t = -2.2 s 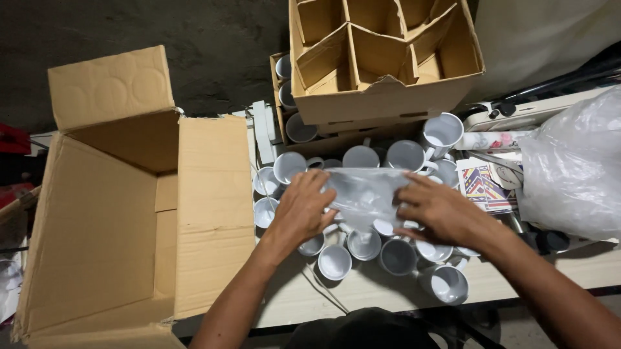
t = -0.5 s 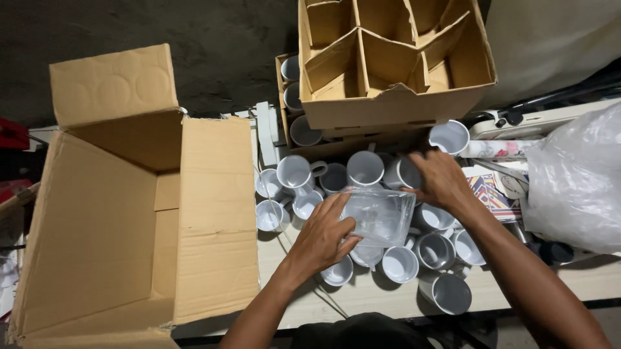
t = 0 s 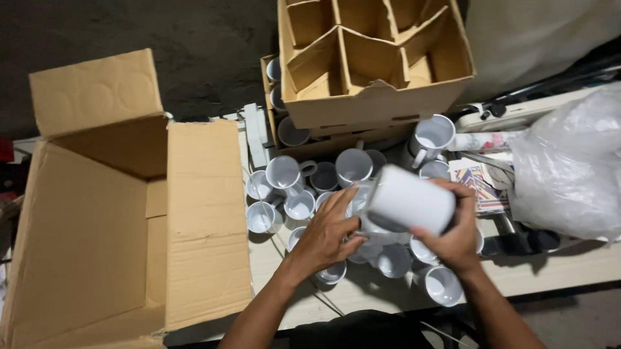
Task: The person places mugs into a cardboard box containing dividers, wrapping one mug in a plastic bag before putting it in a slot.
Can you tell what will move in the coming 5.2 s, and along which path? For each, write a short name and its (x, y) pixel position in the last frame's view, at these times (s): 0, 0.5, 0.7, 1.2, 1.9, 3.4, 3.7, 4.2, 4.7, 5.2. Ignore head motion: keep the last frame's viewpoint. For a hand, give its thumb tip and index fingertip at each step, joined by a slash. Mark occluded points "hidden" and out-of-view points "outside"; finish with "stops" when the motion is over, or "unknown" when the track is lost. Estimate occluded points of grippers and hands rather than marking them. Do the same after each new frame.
white ceramic mug: (410, 202) (360, 208) (369, 196) (383, 181) (356, 223) (349, 223) (354, 217) (349, 217) (353, 224) (355, 219)
clear plastic bag: (369, 225) (362, 210) (364, 205) (379, 194) (365, 235) (349, 235) (350, 226) (349, 226) (354, 235) (354, 224)
left hand: (365, 243)/(351, 233) (400, 267)/(399, 261) (412, 283)/(411, 273) (384, 268)/(383, 249) (322, 200)/(348, 194) (324, 206)/(354, 206) (320, 205)/(353, 200) (313, 204)/(346, 199) (328, 208)/(357, 207) (322, 212)/(349, 202)
right hand: (411, 229)/(443, 187) (381, 236)/(388, 201) (382, 217)/(401, 190) (400, 200)/(404, 174) (381, 209)/(407, 149) (358, 237)/(364, 226) (375, 209)/(372, 192) (370, 227)/(379, 181) (383, 231)/(379, 229) (396, 204)/(386, 193)

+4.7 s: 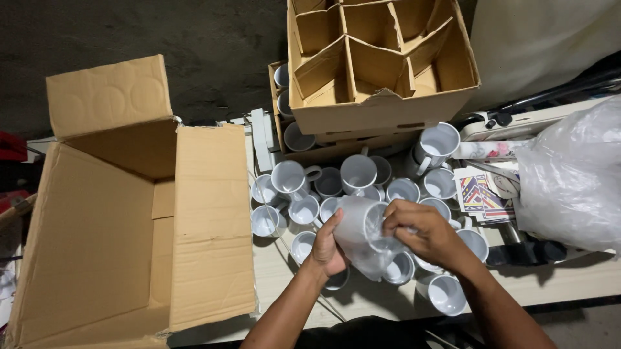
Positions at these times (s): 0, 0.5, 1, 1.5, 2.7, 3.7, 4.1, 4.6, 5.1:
white ceramic mug: (363, 225) (365, 220) (353, 233) (424, 202) (437, 193) hidden hidden hidden hidden
clear plastic bag: (367, 236) (367, 225) (355, 235) (425, 207) (437, 197) hidden hidden hidden hidden
cardboard tray with dividers: (379, 56) (379, 56) (379, 56) (379, 56) (379, 56) (115, 194) (27, 268) (53, 256) (123, 223)
left hand: (338, 209)/(366, 209) (333, 213)/(358, 204) (328, 226)/(345, 216) (369, 230)/(377, 222) (325, 133)/(287, 92) outside/(18, 344) outside outside (72, 222)/(24, 197)
right hand: (393, 233)/(389, 231) (406, 206)/(396, 195) (364, 261)/(381, 203) (414, 217)/(422, 180) (451, 122)/(490, 66) (242, 126)/(243, 92) (129, 219)/(145, 176) (132, 245)/(131, 186) (145, 202)/(140, 148)

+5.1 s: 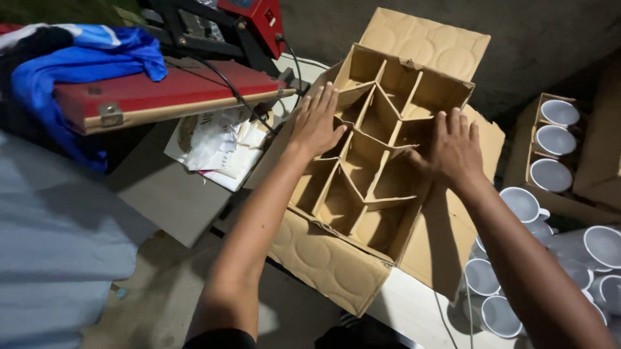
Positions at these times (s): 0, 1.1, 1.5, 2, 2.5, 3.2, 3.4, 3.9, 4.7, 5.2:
cardboard tray with dividers: (378, 155) (368, 183) (363, 185) (361, 190) (357, 186) (355, 181) (356, 182) (358, 176) (353, 181) (347, 186)
large open cardboard box: (374, 170) (374, 170) (374, 170) (374, 170) (374, 170) (368, 170) (368, 169) (360, 177) (349, 164) (344, 165)
left hand: (343, 127)/(333, 88) (367, 179)/(354, 144) (360, 196)/(354, 152) (333, 198)/(353, 160) (306, 240)/(333, 197) (372, 212)/(382, 189) (375, 213)/(384, 181) (382, 199)/(388, 166) (285, 132)/(294, 100) (289, 126)/(295, 98)
right hand: (410, 152)/(446, 110) (374, 215)/(375, 187) (371, 214)/(377, 182) (392, 228)/(383, 216) (373, 251)/(370, 248) (386, 153)/(399, 135) (395, 143)/(404, 127) (403, 140)/(406, 127) (406, 188)/(433, 157) (400, 186)/(425, 159)

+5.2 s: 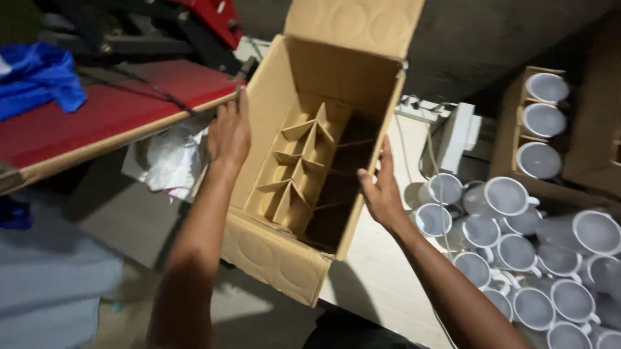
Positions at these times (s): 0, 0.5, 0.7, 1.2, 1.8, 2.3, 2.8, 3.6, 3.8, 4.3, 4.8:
white ceramic mug: hidden outside outside outside (609, 291) (385, 162) (282, 88) (286, 93) (287, 94) (289, 96) (290, 107)
clear plastic bag: hidden outside outside outside (610, 292) (382, 163) (282, 88) (286, 93) (287, 94) (288, 96) (290, 107)
cardboard tray with dividers: (309, 174) (287, 153) stops
large open cardboard box: (310, 150) (299, 151) (302, 131) stops
left hand: (239, 116)/(239, 84) (280, 123)/(268, 88) (402, 195)/(405, 171) (592, 297)/(585, 278) (596, 281)/(584, 251) (380, 199)/(370, 137) (294, 123)/(269, 49) (281, 93)/(272, 44) (278, 96)/(270, 53) (280, 115)/(281, 78) (286, 132)/(287, 118)
right hand: (362, 171)/(387, 137) (417, 217)/(438, 182) (539, 270)/(567, 246) outside outside (399, 161)/(411, 120) (296, 126)/(280, 84) (286, 99)/(270, 59) (286, 98)/(271, 67) (298, 109)/(285, 92) (314, 115)/(313, 99)

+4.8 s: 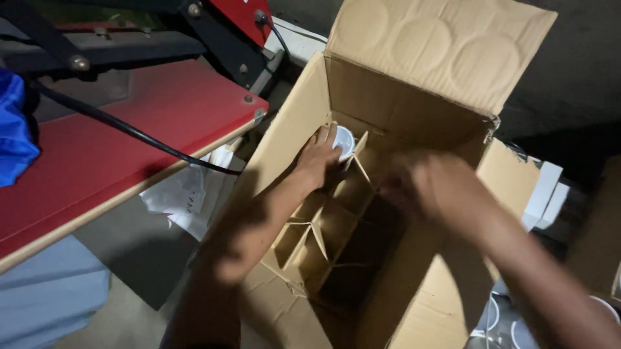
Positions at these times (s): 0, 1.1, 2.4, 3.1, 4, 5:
left hand: (332, 172)/(334, 152) (337, 151)/(356, 128) outside outside outside outside
right hand: (386, 194)/(385, 165) (378, 233)/(381, 201) outside outside outside outside

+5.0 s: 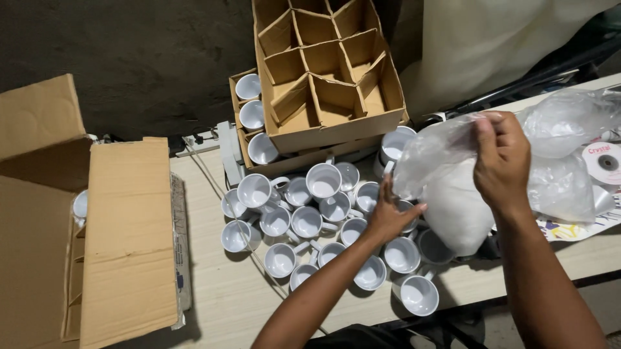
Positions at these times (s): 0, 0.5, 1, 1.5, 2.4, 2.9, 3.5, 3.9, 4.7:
white ceramic mug: (254, 191) (254, 191) (254, 191) (254, 191) (254, 196) (275, 210) (290, 204) (292, 205) (272, 244)
clear plastic bag: (437, 150) (383, 211) (338, 243) (285, 230) (247, 244) (270, 240) (284, 202) (289, 208) (268, 250)
bundle of translucent plastic bags: (458, 206) (474, 211) stops
left hand: (424, 209)/(395, 175) (367, 178)/(366, 179) (300, 239)/(292, 237) (273, 232)/(261, 232) (224, 250)/(217, 222) (246, 242)/(241, 210) (280, 258)/(287, 238) (288, 282)/(300, 264) (238, 234)/(268, 218)
right hand: (481, 120)/(474, 126) (393, 178)/(393, 185) (372, 198)/(370, 217) (306, 265)/(296, 208) (239, 215)/(262, 179) (285, 246)/(294, 195) (287, 246)/(306, 205) (284, 244)/(317, 204) (286, 282)/(266, 246)

